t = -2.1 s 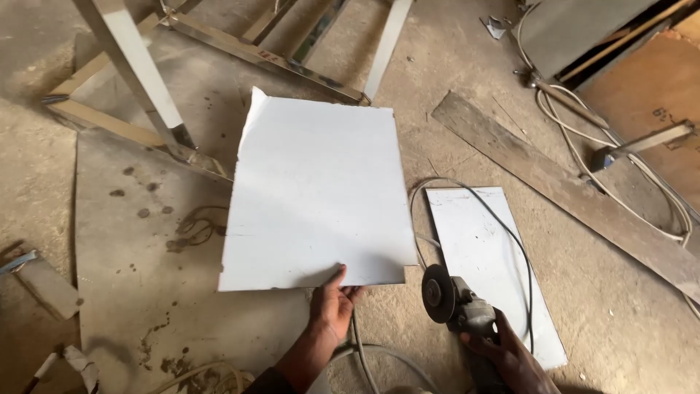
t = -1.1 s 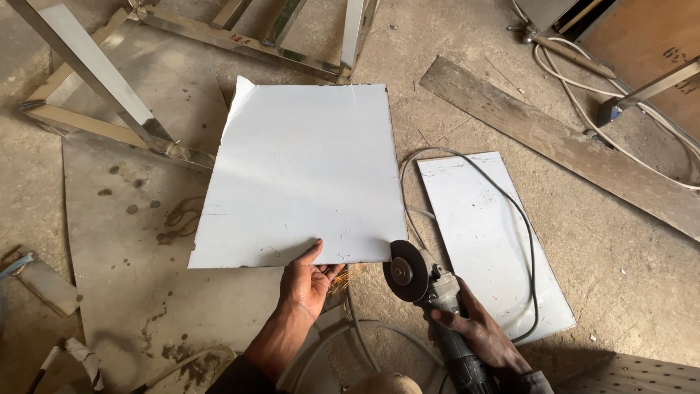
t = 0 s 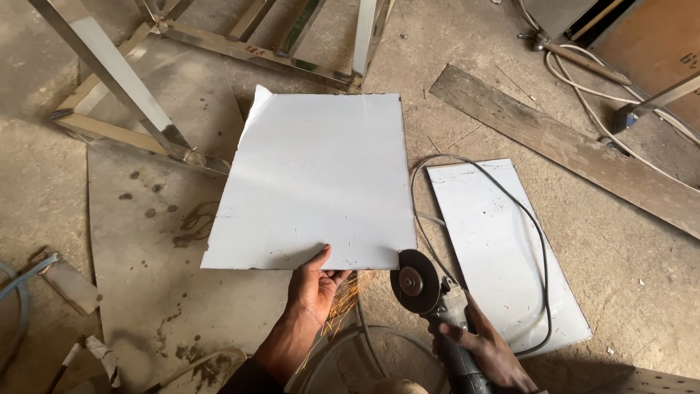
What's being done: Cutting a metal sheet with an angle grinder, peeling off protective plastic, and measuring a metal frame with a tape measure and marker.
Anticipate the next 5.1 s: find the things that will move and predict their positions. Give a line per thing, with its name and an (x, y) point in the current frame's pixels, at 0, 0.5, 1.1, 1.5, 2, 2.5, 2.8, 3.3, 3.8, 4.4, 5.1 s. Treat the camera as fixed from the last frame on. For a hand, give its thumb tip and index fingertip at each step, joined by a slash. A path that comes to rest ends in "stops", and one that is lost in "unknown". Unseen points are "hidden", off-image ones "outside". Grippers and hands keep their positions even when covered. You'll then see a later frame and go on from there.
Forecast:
notched stainless steel sheet: (317, 182) (316, 179) (313, 178) (313, 178) (300, 175) (297, 164) stops
corded angle grinder: (453, 334) (467, 317) (455, 290) (464, 291) (512, 291) (449, 238) (440, 238) (448, 245) (474, 227) (480, 218) (472, 223)
white and black protective plastic film: (317, 182) (316, 179) (313, 178) (313, 178) (300, 175) (297, 164) stops
left hand: (328, 248)/(328, 244) (323, 238)/(320, 234) (319, 243)/(318, 236) (317, 243)/(317, 236) (304, 246)/(304, 240) (422, 330)/(432, 270) (405, 308)/(422, 271) (433, 336)/(433, 271) (351, 289)/(354, 296) (307, 251)/(303, 253) (304, 249)/(301, 252)
right hand: (443, 328)/(448, 287) (447, 334)/(473, 279) (441, 312)/(464, 248) (451, 314)/(473, 249) (490, 285)/(531, 256) (465, 213)/(439, 219) (453, 212)/(438, 218) (462, 223)/(434, 225) (487, 217)/(459, 226) (461, 242)/(484, 240) (399, 247)/(393, 238)

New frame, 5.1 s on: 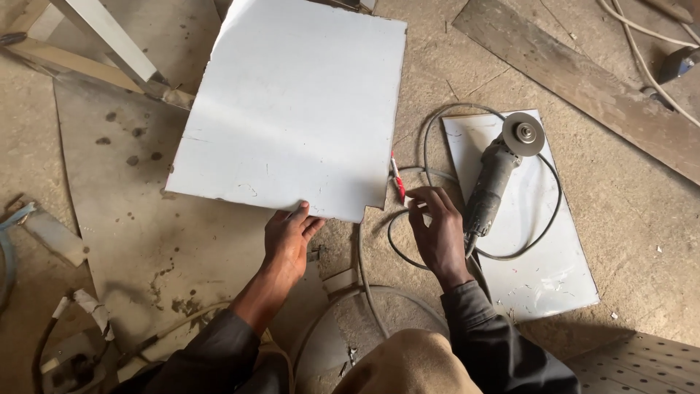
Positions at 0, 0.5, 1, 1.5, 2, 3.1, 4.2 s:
notched stainless steel sheet: (295, 106) (270, 111) (268, 118) (254, 107) (258, 108) (238, 108) (243, 111)
white and black protective plastic film: (295, 106) (270, 111) (277, 117) (271, 107) (275, 108) (259, 107) (264, 111)
left hand: (304, 203)/(300, 206) (208, 210)/(219, 212) (163, 195)/(168, 186) (170, 202)/(168, 189) (171, 200)/(173, 189) (162, 198)/(164, 191) (163, 189)/(166, 187)
right hand: (411, 204)/(405, 194) (296, 209)/(272, 211) (162, 177)/(158, 177) (169, 187)/(168, 183) (175, 192)/(171, 182) (158, 182)/(167, 183) (162, 183)/(173, 181)

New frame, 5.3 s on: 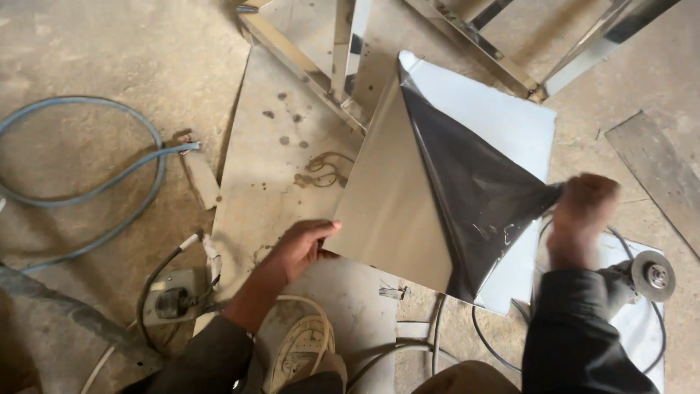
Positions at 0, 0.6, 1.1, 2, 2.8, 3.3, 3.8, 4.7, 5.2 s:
notched stainless steel sheet: (437, 188) (463, 174) (446, 170) (444, 182) (440, 179) (447, 172) stops
white and black protective plastic film: (481, 186) (480, 165) (557, 171) (599, 250) (573, 234) stops
left hand: (340, 226)/(342, 224) (397, 200)/(355, 174) (372, 190)/(333, 181) (357, 190)/(338, 195) (358, 193)/(344, 203) (360, 186)/(346, 202) (382, 172)/(350, 143) (382, 169)/(352, 144) (383, 165)/(352, 140)
right hand: (566, 206)/(576, 200) (431, 181)/(442, 188) (646, 186)/(644, 191) (638, 298)/(618, 293) outside unknown

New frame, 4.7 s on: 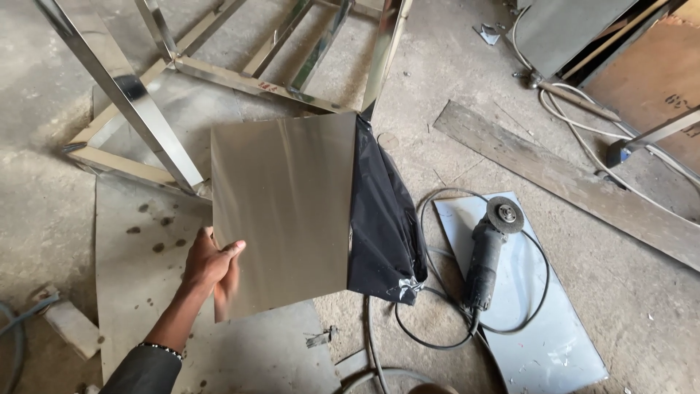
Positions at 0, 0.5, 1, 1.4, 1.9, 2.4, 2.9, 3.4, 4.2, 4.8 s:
white and black protective plastic film: (385, 221) (385, 221) (385, 221) (376, 224) (388, 209) (480, 231) (527, 237) (507, 323) outside outside
left hand: (242, 240)/(210, 231) (241, 237)/(209, 227) (240, 239)/(210, 238) (253, 246)/(230, 244) (228, 241)/(217, 249) (223, 252)/(202, 255) (241, 251)/(231, 269) (239, 262)/(223, 278) (243, 262)/(222, 285) (244, 263)/(223, 286)

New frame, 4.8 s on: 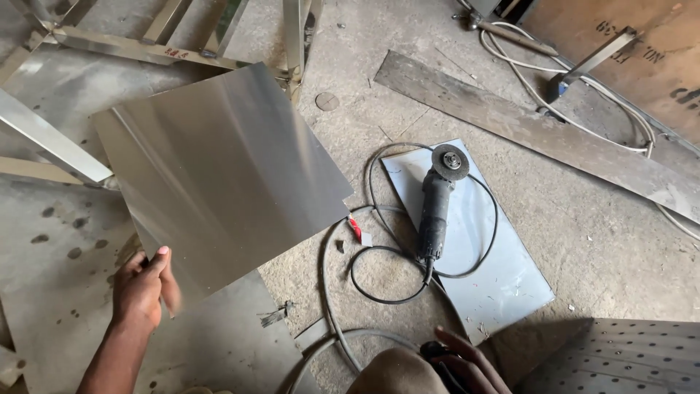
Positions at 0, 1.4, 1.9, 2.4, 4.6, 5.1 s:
notched stainless steel sheet: (222, 178) (226, 179) (245, 178) (262, 184) (324, 172) (249, 224)
white and black protective plastic film: (443, 361) (416, 119) (332, 83) (347, 25) hidden (324, 25)
left hand: (165, 248)/(141, 277) (163, 244)/(157, 256) (212, 254)/(210, 252) (216, 231)/(219, 229) (123, 264)/(154, 246) (152, 234)/(142, 239)
right hand: (440, 379)/(429, 360) (410, 111)/(406, 69) (287, 70)/(285, 56) (356, 73)/(386, 16) (391, 263)/(405, 259) unknown

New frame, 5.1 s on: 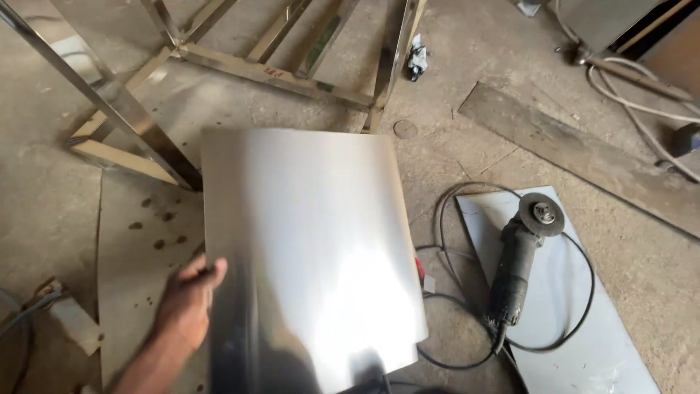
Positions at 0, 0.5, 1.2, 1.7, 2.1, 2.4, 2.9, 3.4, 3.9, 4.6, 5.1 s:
notched stainless steel sheet: (310, 257) (296, 292) (283, 266) (289, 273) (289, 273) (289, 273) (289, 273) (289, 273) (289, 273) (286, 271) (292, 270)
corded angle grinder: (517, 259) (517, 259) (516, 262) (519, 281) (499, 311) (485, 308) (458, 312) (459, 312) (459, 302) (490, 222) (420, 165)
left hand: (223, 260)/(213, 259) (240, 207)/(235, 205) (205, 317)/(165, 347) (341, 359)/(343, 334) outside/(447, 336) outside/(441, 343) (410, 368)/(428, 349) outside/(427, 364) (420, 382)/(431, 344) (341, 359)/(349, 360) (309, 366)/(342, 369)

